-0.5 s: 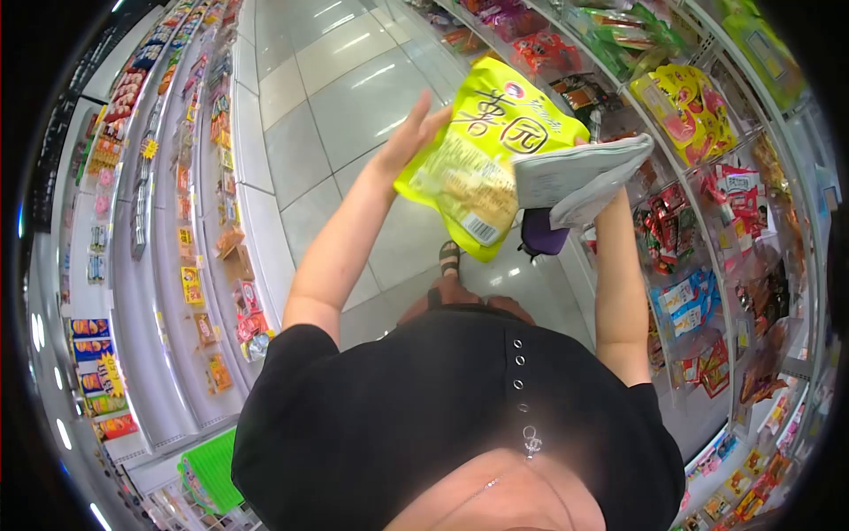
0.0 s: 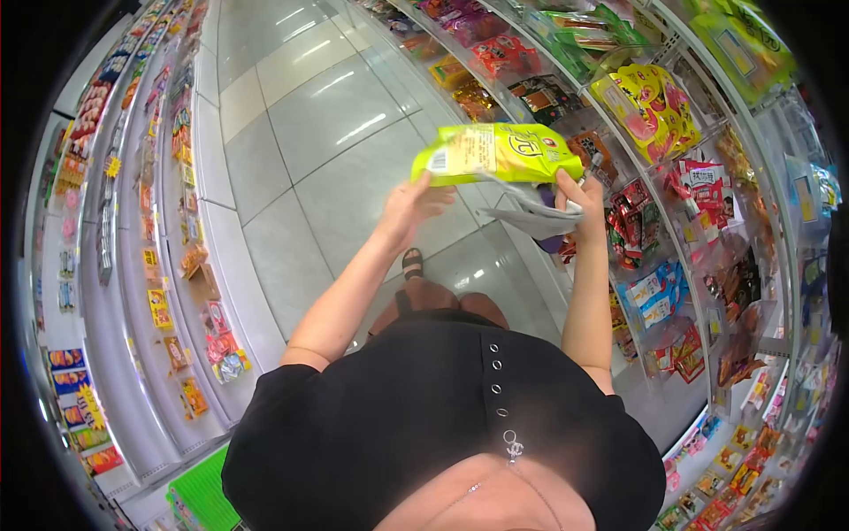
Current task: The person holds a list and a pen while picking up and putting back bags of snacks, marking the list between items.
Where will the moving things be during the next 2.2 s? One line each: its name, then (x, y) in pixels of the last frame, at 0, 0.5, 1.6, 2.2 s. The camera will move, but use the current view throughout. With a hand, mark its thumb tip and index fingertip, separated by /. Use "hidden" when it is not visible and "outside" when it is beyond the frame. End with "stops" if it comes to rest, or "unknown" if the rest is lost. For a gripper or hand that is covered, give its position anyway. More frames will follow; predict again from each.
lime-green snack bag: (499, 154) (558, 192) hidden hidden
paper list with pen: (533, 212) (536, 227) (664, 287) (670, 249)
left hand: (428, 173)/(446, 180) (491, 241)/(496, 185) unknown
right hand: (561, 173)/(554, 174) (570, 203)/(562, 209) (689, 296)/(683, 291) (692, 282)/(686, 276)

